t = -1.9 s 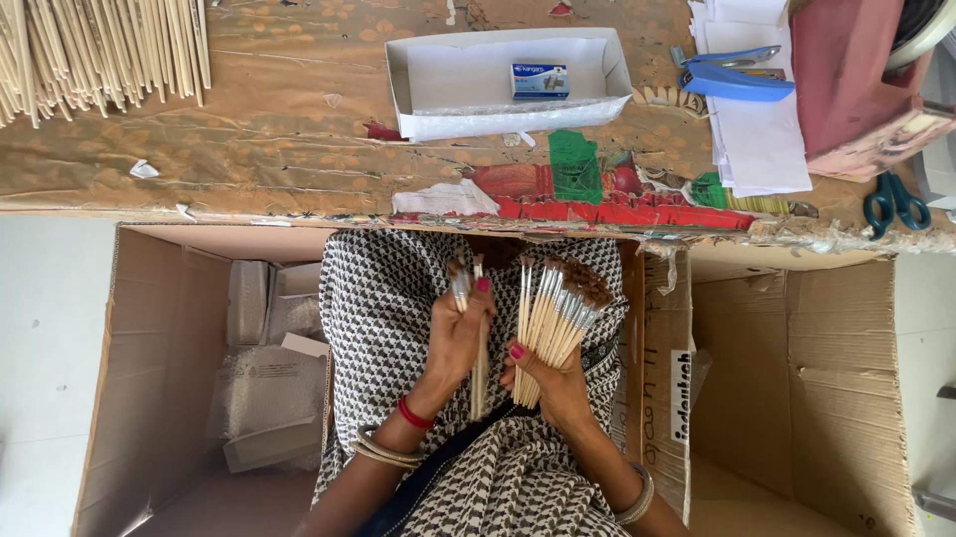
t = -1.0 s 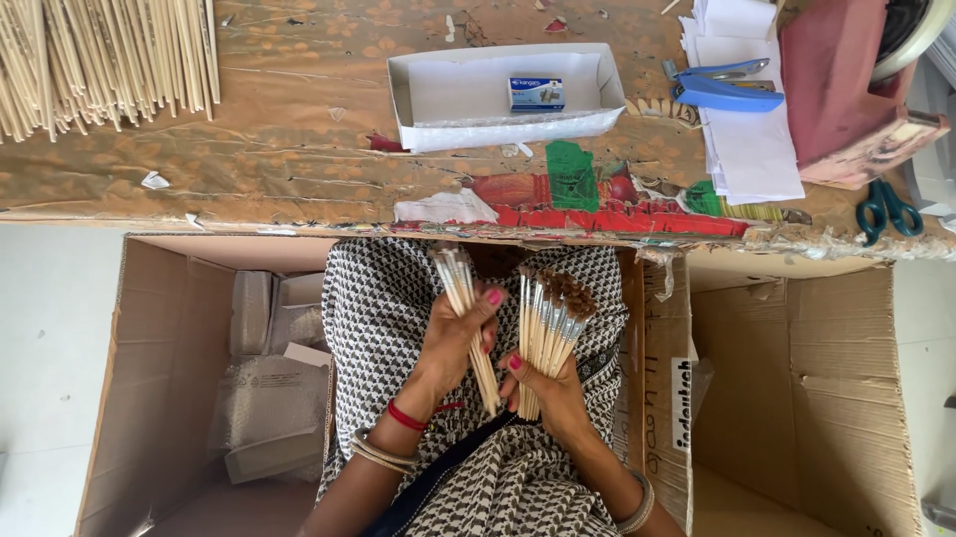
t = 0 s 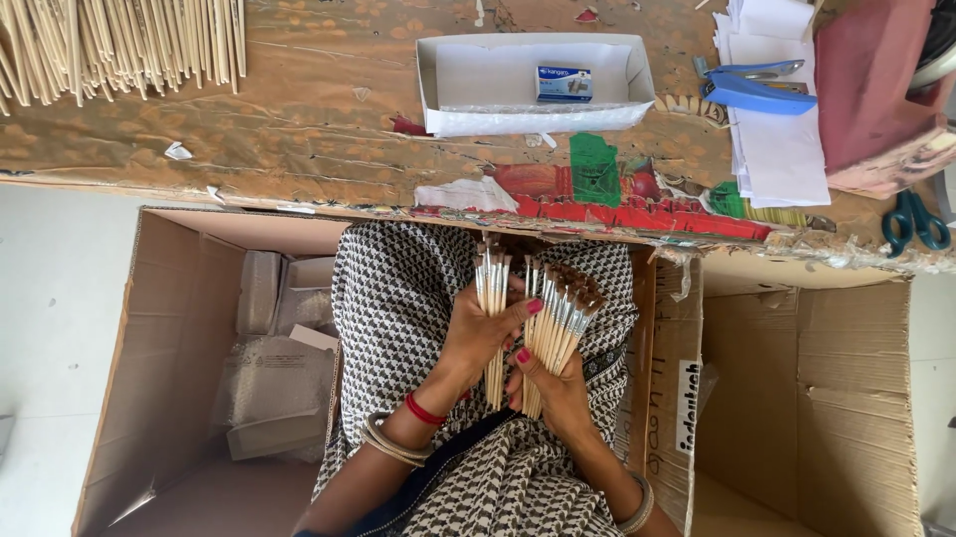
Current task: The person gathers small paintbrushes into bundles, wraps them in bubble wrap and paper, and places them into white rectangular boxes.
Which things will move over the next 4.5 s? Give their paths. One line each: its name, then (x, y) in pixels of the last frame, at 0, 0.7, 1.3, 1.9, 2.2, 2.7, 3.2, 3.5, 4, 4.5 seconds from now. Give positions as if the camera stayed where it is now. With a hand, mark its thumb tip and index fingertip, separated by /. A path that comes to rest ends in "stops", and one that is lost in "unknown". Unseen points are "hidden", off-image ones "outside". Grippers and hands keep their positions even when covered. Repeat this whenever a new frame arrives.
bundle of wooden paintbrushes: (493, 313) (481, 314) (505, 315) (492, 315) (473, 342) (480, 313) (480, 314) (491, 313) (497, 325) (452, 330)
fanned bunch of paintbrushes: (553, 331) (561, 339) (563, 338) (540, 345) (560, 364) (550, 335) (568, 346) (572, 342) (564, 350) (583, 335)
left hand: (533, 303)/(525, 292) (518, 297)/(511, 292) (539, 313)/(536, 307) (519, 305)/(507, 298) (497, 315)/(488, 299) (524, 321)/(516, 312) (519, 313)/(511, 298) (529, 318)/(512, 310) (530, 322)/(528, 318) (493, 334)/(484, 324)
right hand: (524, 354)/(514, 349) (531, 357)/(516, 349) (533, 353)/(520, 347) (527, 357)/(528, 340) (551, 357)/(540, 347) (531, 364)/(534, 330) (541, 367)/(513, 378) (541, 363)/(519, 371) (530, 365)/(513, 377) (553, 353)/(538, 343)

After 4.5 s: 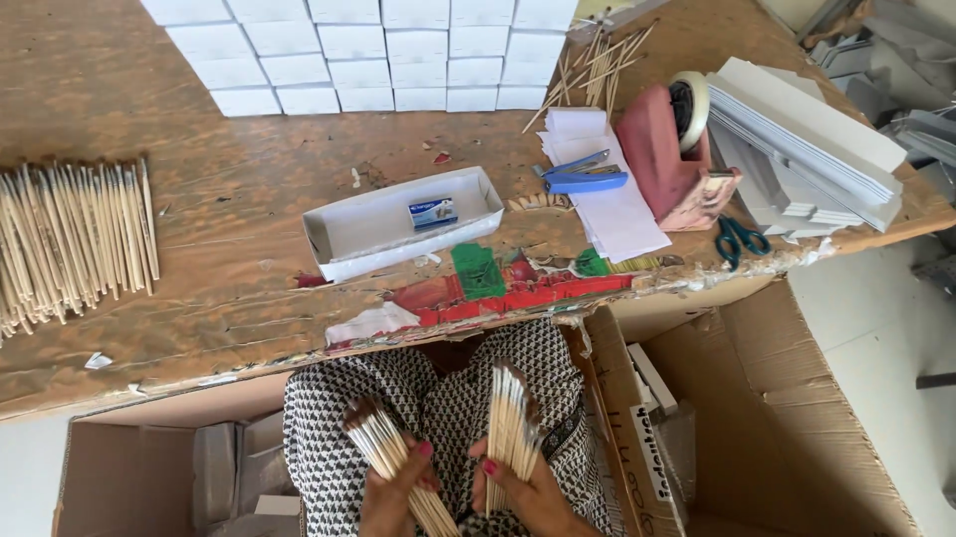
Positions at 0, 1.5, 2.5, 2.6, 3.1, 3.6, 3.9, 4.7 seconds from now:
bundle of wooden paintbrushes: (394, 465) (433, 444) (410, 447) (416, 442) (429, 440) (428, 442) (417, 468) (114, 340)
fanned bunch of paintbrushes: (509, 433) (495, 462) (469, 447) (468, 444) (473, 448) (475, 453) (480, 406) (187, 223)
left hand: (434, 457)/(425, 450) (456, 437)/(451, 420) (441, 435)/(436, 422) (441, 436)/(421, 429) (447, 439)/(423, 429) (447, 440)/(424, 427) (425, 453)/(409, 444) (180, 310)/(155, 309)
right hand: (488, 459)/(472, 453) (482, 486)/outside (467, 472)/(448, 491) (465, 469)/(446, 489) (467, 466)/(451, 500) (467, 473)/(462, 517) (469, 437)/(456, 457) (297, 295)/(262, 267)

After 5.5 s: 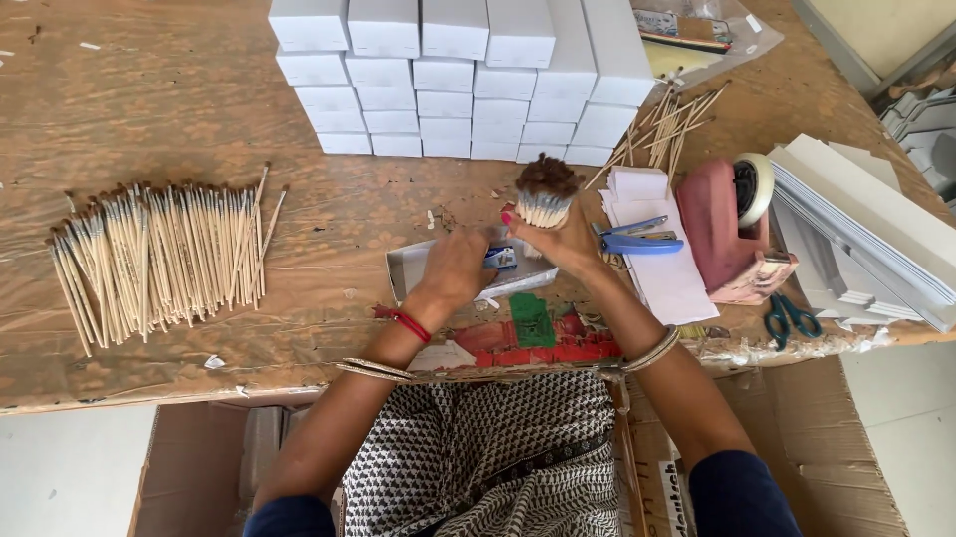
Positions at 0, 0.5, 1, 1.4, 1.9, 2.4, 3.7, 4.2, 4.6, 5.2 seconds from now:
bundle of wooden paintbrushes: (544, 201) (451, 262) (470, 255) stops
small blue staple box: (499, 257) (358, 245) (643, 267) (651, 281) stops
fanned bunch of paintbrushes: hidden hidden hidden hidden (241, 219) (180, 124) (521, 511) stops
left hand: (493, 270)/(494, 237) (355, 260)/(329, 220) (403, 282)/(401, 251) (112, 213)/(110, 235) (256, 207)/(209, 192) (200, 177)/(163, 142) (462, 481)/(475, 458) (483, 467)/(498, 442) (490, 482)/(505, 450) (486, 457)/(483, 449)
right hand: (512, 217)/(520, 203) (461, 269)/(455, 248) (634, 285)/(637, 265) (545, 323)/(541, 332) (531, 323)/(534, 329) (529, 328)/(533, 335) (505, 515)/(497, 484) outside/(485, 511) stops

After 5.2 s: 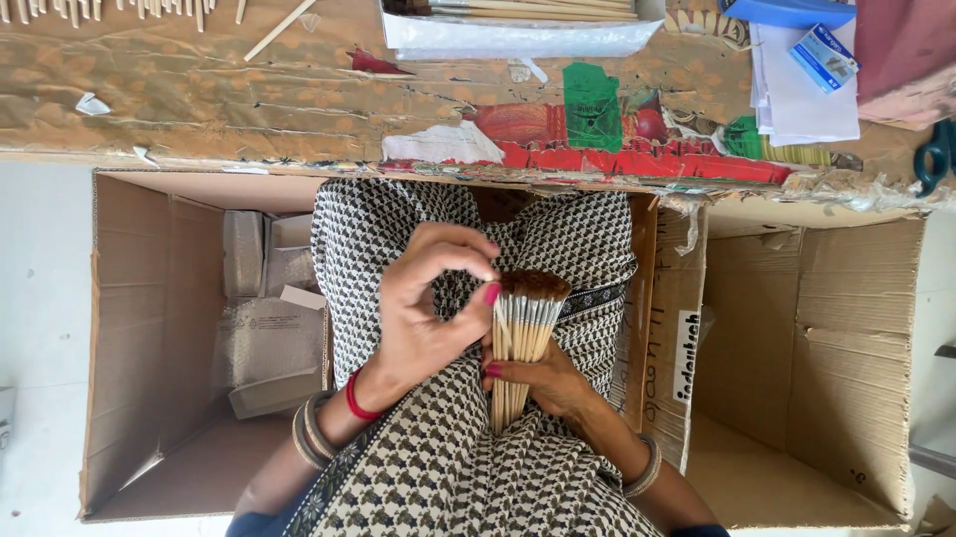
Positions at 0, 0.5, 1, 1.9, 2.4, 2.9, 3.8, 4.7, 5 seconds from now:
fanned bunch of paintbrushes: (521, 346) (590, 304) (533, 381) (534, 302) (549, 302) (558, 300) (552, 305) (556, 301) (567, 300)
bundle of wooden paintbrushes: hidden hidden hidden hidden (479, 303) (491, 291) (469, 275) (473, 284) (484, 293)
left hand: (499, 297)/(498, 287) (522, 397)/(530, 382) (588, 364)/(604, 339) (495, 289)/(500, 283) (478, 259)/(487, 276) (489, 262)/(501, 277) (512, 267)/(512, 271) (497, 254)/(500, 280) (494, 255)/(498, 278)
right hand: (498, 372)/(491, 342) (557, 314)/(550, 283) (519, 345)/(526, 305) (503, 330)/(508, 295) (513, 325)/(511, 304) (517, 326)/(514, 309) (513, 329)/(513, 297) (524, 323)/(523, 299) (527, 320)/(525, 304)

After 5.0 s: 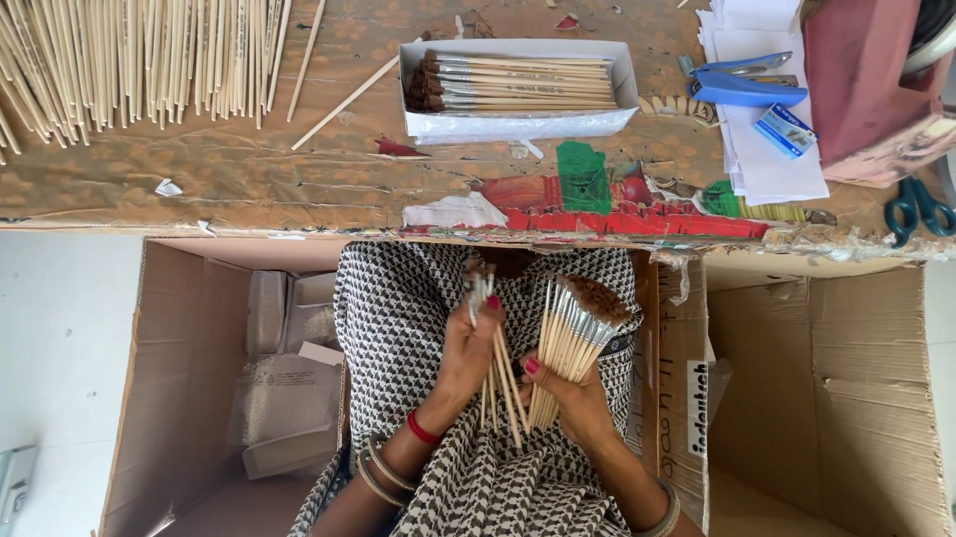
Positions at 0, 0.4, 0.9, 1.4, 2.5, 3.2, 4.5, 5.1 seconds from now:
bundle of wooden paintbrushes: (490, 340) (487, 337) (477, 323) (484, 326) (480, 328) (488, 331) (496, 335) (497, 337)
left hand: (499, 304)/(503, 325) (504, 305)/(509, 323) (514, 307)/(509, 319) (517, 311)/(508, 308) (506, 301)/(500, 298) (520, 309)/(513, 312) (535, 316)/(532, 310) (525, 314)/(523, 304)

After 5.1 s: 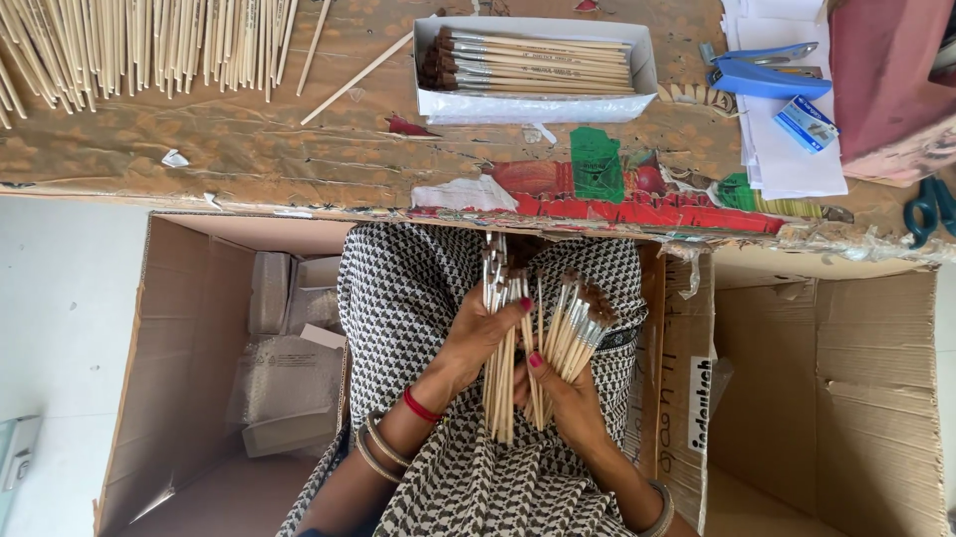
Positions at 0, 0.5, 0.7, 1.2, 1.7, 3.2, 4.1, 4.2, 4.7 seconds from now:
fanned bunch of paintbrushes: (571, 340) (563, 357) (559, 349) (561, 348) (568, 347) (557, 352) (420, 158) (349, 25) outside
bundle of wooden paintbrushes: (502, 328) (470, 341) (485, 316) (485, 320) (486, 322) (481, 326) (467, 352) (439, 345) (102, 166)
left hand: (532, 305)/(530, 295) (512, 341)/(505, 335) (526, 322)/(524, 314) (524, 318)/(520, 316) (522, 315)/(519, 298) (515, 324)/(508, 297) (504, 353)/(496, 342) (461, 324)/(461, 320) (195, 114)/(139, 94)
right hand: (536, 360)/(524, 345) (535, 382)/(523, 372) (532, 372)/(522, 355) (537, 369)/(522, 362) (541, 367)/(526, 367) (540, 372)/(527, 397) (399, 184)/(395, 174) (323, 61)/(339, 45) (458, 376)/(452, 392)

